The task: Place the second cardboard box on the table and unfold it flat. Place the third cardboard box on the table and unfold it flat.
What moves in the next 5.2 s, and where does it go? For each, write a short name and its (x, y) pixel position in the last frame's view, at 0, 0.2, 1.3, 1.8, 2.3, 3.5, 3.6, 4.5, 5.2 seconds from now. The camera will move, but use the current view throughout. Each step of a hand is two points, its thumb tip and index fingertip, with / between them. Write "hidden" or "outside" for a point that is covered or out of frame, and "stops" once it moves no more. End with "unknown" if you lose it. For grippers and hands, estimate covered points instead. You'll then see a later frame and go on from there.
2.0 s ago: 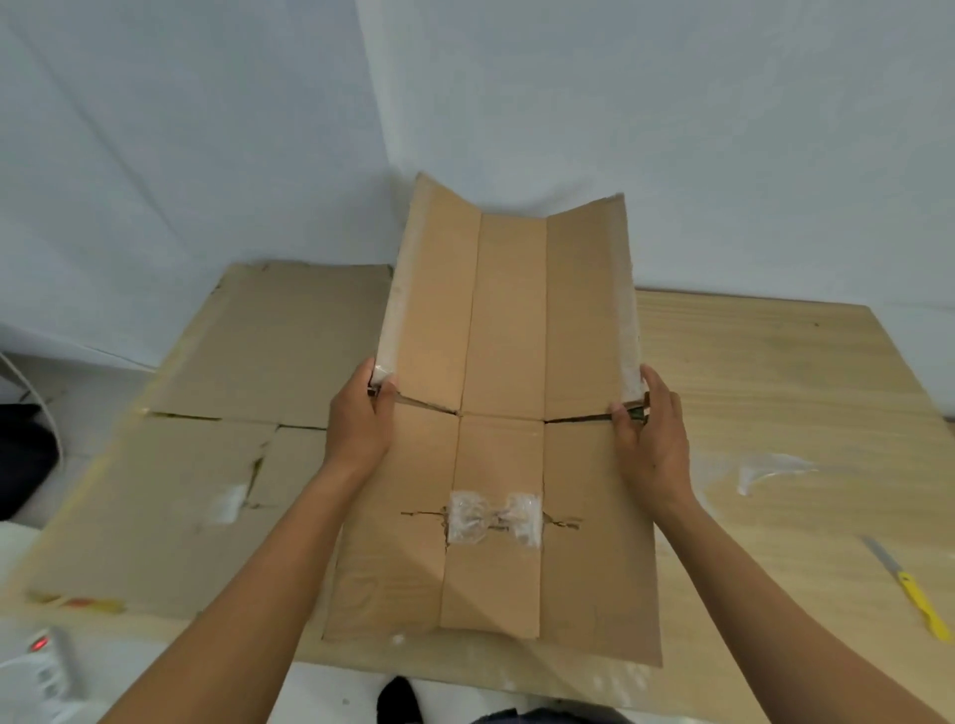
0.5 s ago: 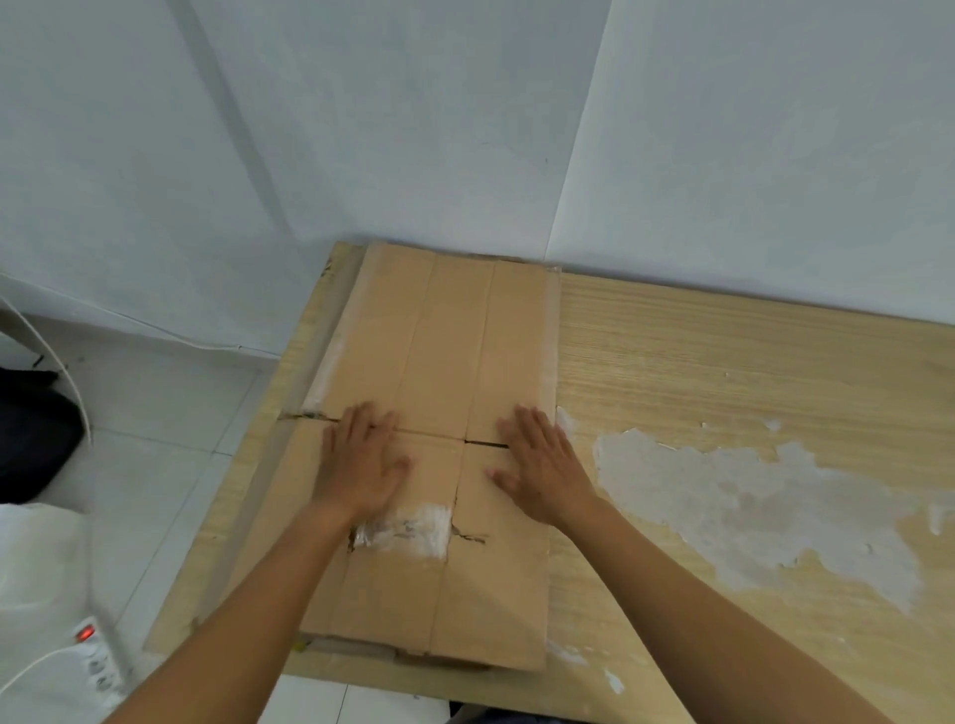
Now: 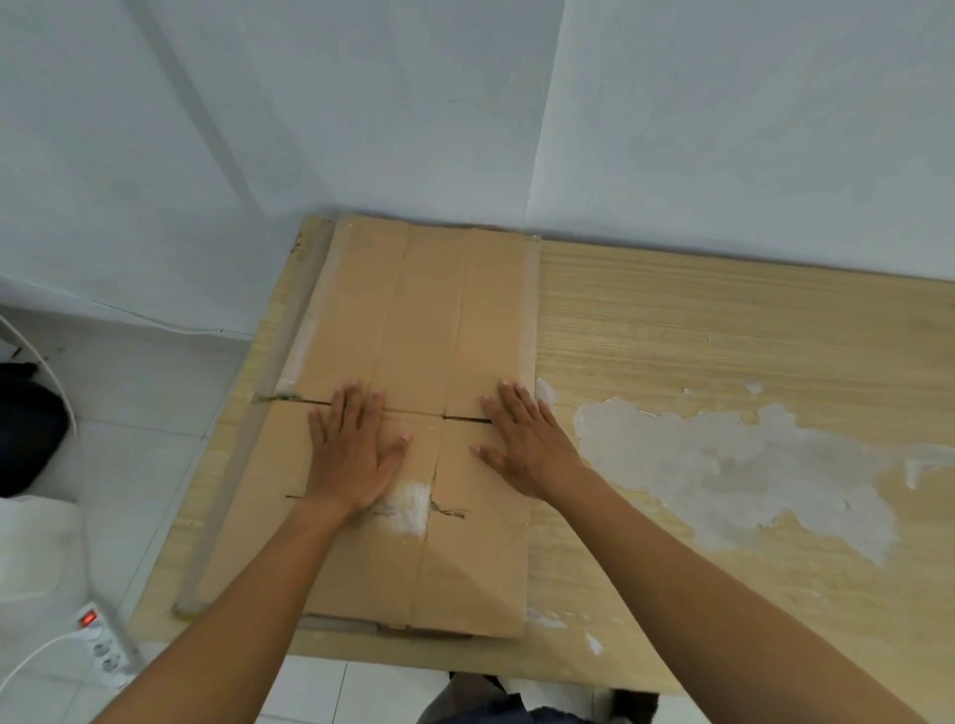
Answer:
flattened cardboard box: (406, 415) (435, 390) stops
left hand: (406, 435)/(376, 386) (474, 438)/(444, 388) outside outside outside outside outside outside outside
right hand: (476, 441)/(488, 390) (532, 440)/(541, 395) outside outside outside outside outside outside outside

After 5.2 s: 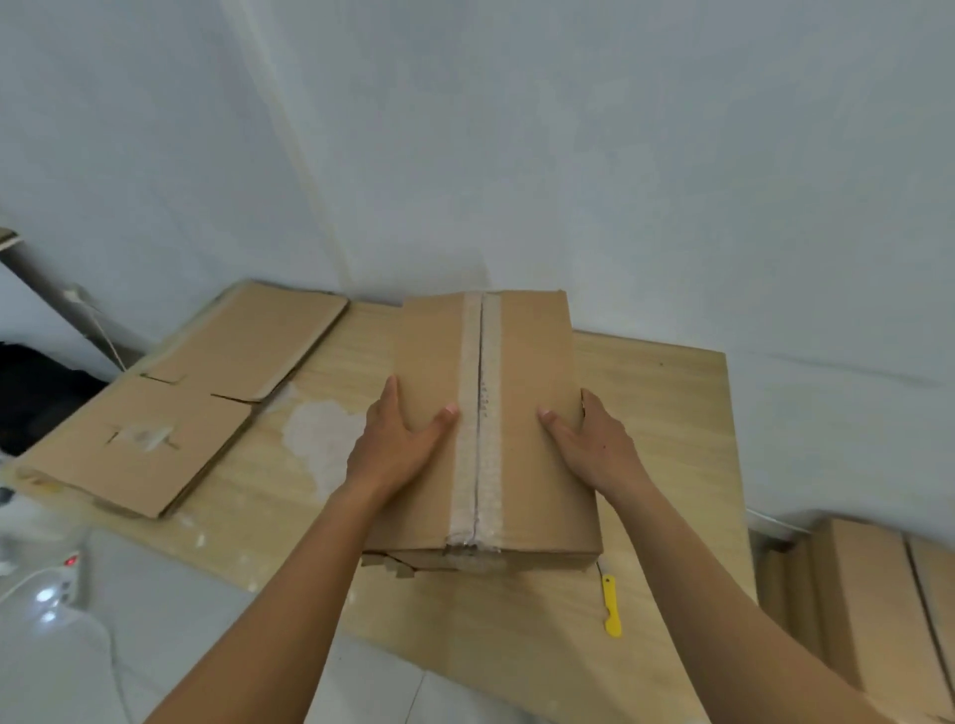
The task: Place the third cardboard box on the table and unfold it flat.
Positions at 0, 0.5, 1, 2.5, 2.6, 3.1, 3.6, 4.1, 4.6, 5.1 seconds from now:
taped cardboard box: (483, 430) (490, 437) (474, 422) (381, 402) (384, 405) (412, 429) stops
yellow-handled knife: (609, 594) (609, 594) (609, 594) (609, 594) (609, 594) (609, 594) (609, 594) (598, 569) (546, 467) (443, 346)
left hand: (454, 402)/(390, 370) (452, 407)/(429, 374) (422, 396)/(422, 388) (353, 338)/(358, 325) (346, 343)/(352, 328) (357, 382)/(362, 364) (375, 419)/(399, 387) (377, 422)/(399, 385) (376, 421)/(400, 389) (383, 387)/(396, 364)
right hand: (543, 405)/(570, 396) (528, 431)/(543, 425) (473, 379)/(519, 349) (346, 363)/(358, 340) (365, 372)/(382, 353) (405, 417)/(455, 400) (436, 431)/(468, 415) (587, 582)/(606, 577) (530, 470)/(550, 465) (438, 344)/(448, 352)

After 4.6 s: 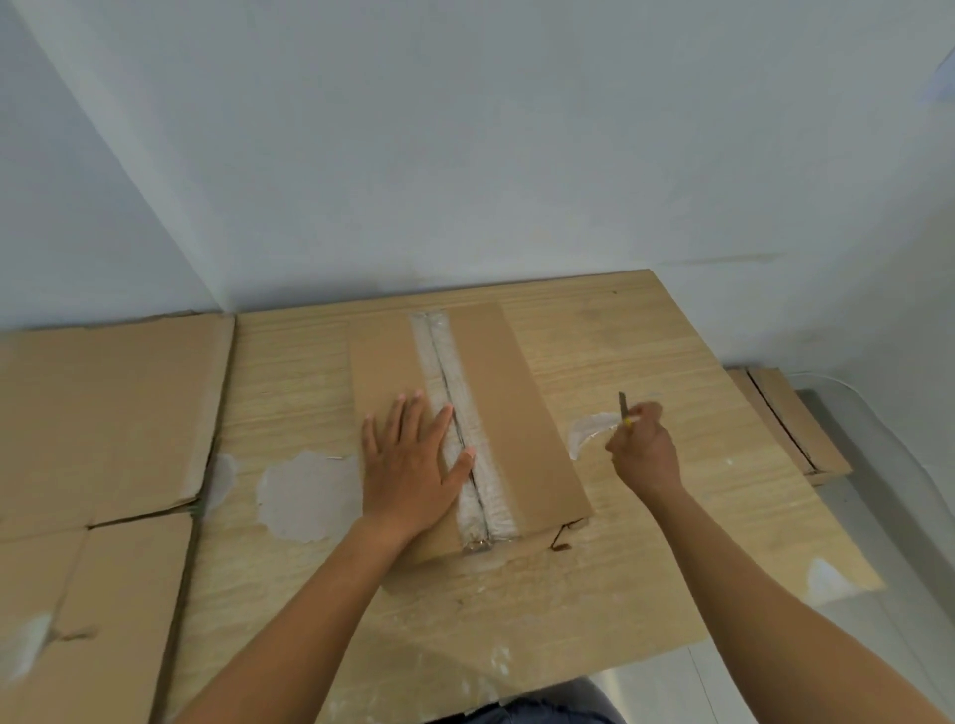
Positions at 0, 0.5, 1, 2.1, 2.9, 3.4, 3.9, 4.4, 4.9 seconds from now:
taped cardboard box: (460, 436) (460, 436) (460, 436) (460, 436) (460, 436) (460, 436) (446, 435) (454, 419) (417, 436)
yellow-handled knife: (627, 419) (469, 326) (428, 302) (412, 347) (457, 515) (509, 526) (496, 474) (552, 431) (505, 462)
left hand: (470, 448)/(447, 400) (428, 406)/(413, 374) (430, 403)/(414, 365) (421, 399)/(412, 368) (423, 403)/(411, 366) (417, 404)/(410, 379) (446, 365)/(436, 330) (435, 352)/(402, 311) (373, 395)/(331, 363)
right hand: (624, 429)/(633, 416) (474, 333)/(478, 338) (435, 310)/(440, 316) (435, 359)/(437, 367) (482, 511)/(502, 526) (529, 525)/(535, 532) (506, 485)/(504, 471) (559, 437)/(560, 425) (515, 463)/(523, 433)

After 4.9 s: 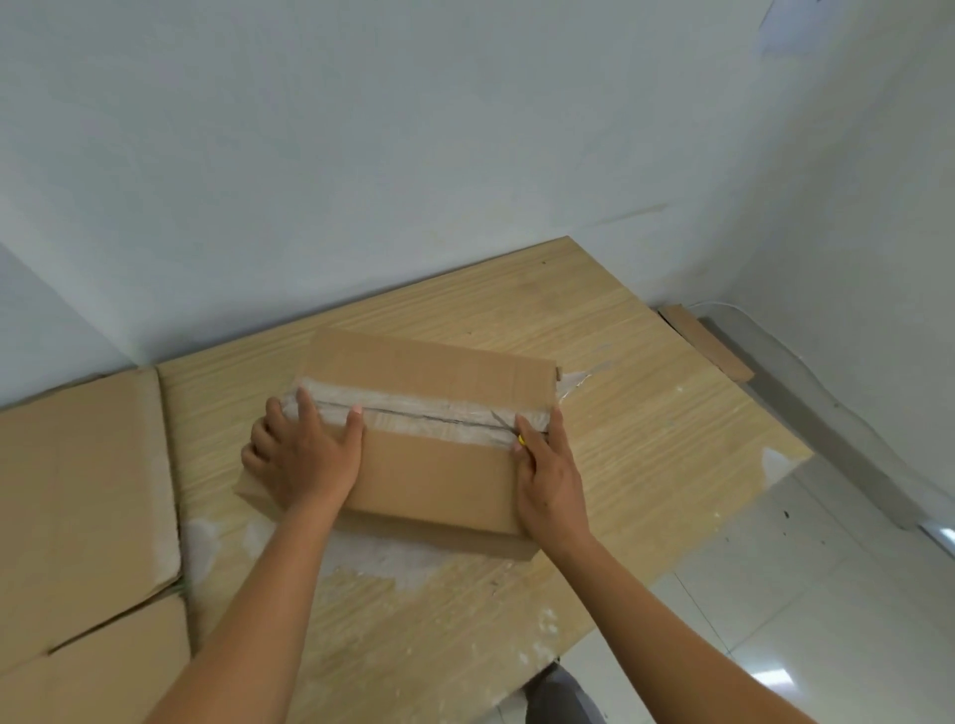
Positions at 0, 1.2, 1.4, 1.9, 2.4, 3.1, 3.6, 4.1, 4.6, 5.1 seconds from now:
taped cardboard box: (410, 440) (425, 423) (425, 423) (425, 423) (425, 423) (425, 423) (422, 419) (392, 430) (403, 432) (422, 426)
yellow-handled knife: (518, 437) (553, 368) (551, 367) (550, 365) (551, 386) (584, 368) (507, 388) (465, 348) (506, 423) (452, 370)
left hand: (356, 411)/(299, 389) (541, 409)/(499, 375) (536, 409)/(498, 377) (527, 408)/(494, 379) (516, 407)/(493, 379) (516, 397)/(493, 378) (338, 410)/(284, 393) (349, 406)/(295, 371) (365, 407)/(312, 369) (344, 421)/(325, 432)
right hand: (518, 438)/(516, 409) (556, 369)/(552, 385) (553, 367)/(552, 384) (552, 367)/(555, 384) (554, 381)/(559, 406) (587, 370)/(584, 388) (521, 392)/(500, 368) (465, 344)/(457, 338) (499, 415)/(489, 395) (456, 369)/(446, 358)

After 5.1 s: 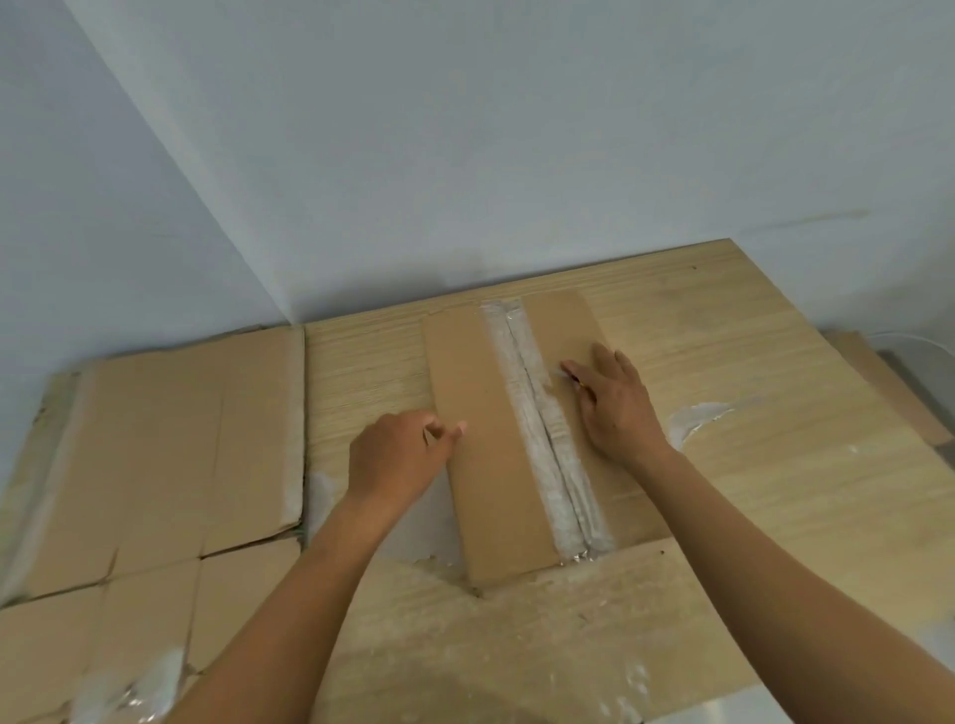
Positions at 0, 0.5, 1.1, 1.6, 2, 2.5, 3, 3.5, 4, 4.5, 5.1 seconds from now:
taped cardboard box: (534, 436) (538, 437) (518, 426) (531, 428) stops
yellow-handled knife: (575, 381) (601, 457) (687, 397) (718, 429) (716, 414) (710, 415) (714, 420) (713, 409) (719, 461) (781, 465) (802, 502)
left hand: (460, 418)/(440, 423) (538, 351)/(514, 298) (479, 392)/(405, 373) (689, 464)/(638, 416) (679, 458)/(642, 409) (668, 459)/(641, 410) (665, 461)/(639, 411) (667, 458)/(640, 410) (660, 455)/(640, 410) (662, 454)/(638, 408) (660, 461)/(606, 421)
right hand: (580, 382)/(570, 366) (608, 457)/(593, 431) (683, 396)/(673, 371) (703, 415)/(699, 434) (711, 415)/(701, 439) (700, 418)/(700, 443) (705, 422)/(701, 444) (704, 410)/(708, 436) (707, 461)/(716, 490) (786, 474)/(770, 472) (754, 386)/(745, 383)

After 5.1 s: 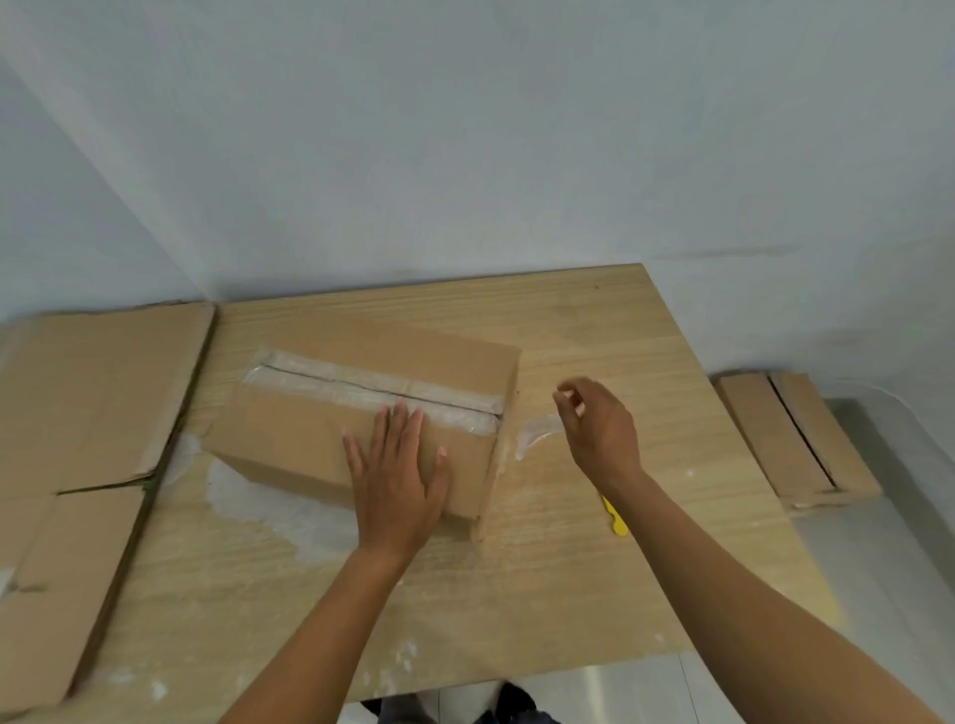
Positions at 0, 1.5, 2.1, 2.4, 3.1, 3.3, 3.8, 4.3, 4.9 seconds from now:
taped cardboard box: (370, 418) (393, 441) (383, 444) (400, 441) (374, 448) (381, 450) (403, 446) (408, 438) (411, 430)
left hand: (442, 449)/(417, 410) (346, 454)/(370, 407) (331, 458)/(363, 412) (396, 438)/(367, 396) (212, 400)/(213, 343) (216, 422)/(224, 380) (307, 445)/(312, 402) (336, 422)/(328, 370) (339, 367)/(359, 313)
right hand: (560, 392)/(561, 391) (408, 476)/(468, 436) (381, 428)/(433, 392) (393, 410)/(444, 379) (464, 389)/(478, 367) (522, 391)/(516, 398) (479, 430)/(508, 404) (486, 419)/(501, 382) (485, 401)/(498, 365)

